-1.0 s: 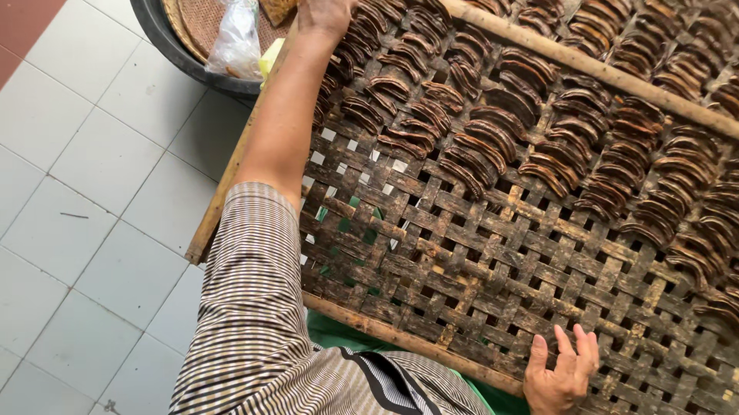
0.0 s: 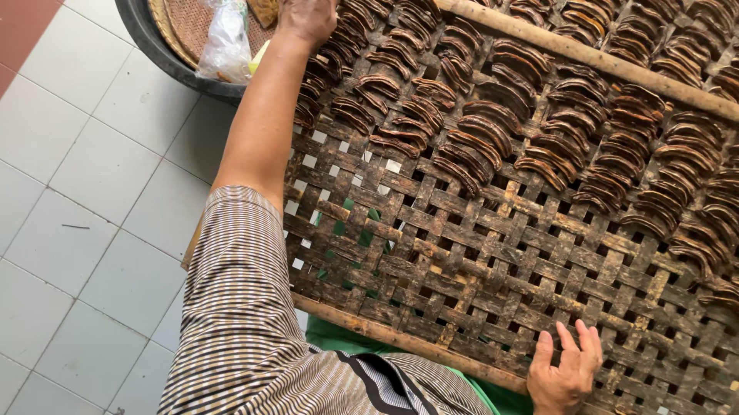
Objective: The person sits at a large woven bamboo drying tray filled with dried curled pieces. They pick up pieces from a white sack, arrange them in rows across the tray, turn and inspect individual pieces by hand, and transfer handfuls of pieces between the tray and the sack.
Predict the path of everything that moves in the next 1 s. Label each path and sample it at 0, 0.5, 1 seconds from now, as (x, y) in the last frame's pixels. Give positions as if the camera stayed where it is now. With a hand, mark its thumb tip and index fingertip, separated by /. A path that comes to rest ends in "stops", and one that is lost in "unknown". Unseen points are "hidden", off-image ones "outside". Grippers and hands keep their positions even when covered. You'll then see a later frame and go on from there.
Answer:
right hand: (545, 334)/(560, 327) (546, 336)/(562, 329) (499, 141)/(500, 137)

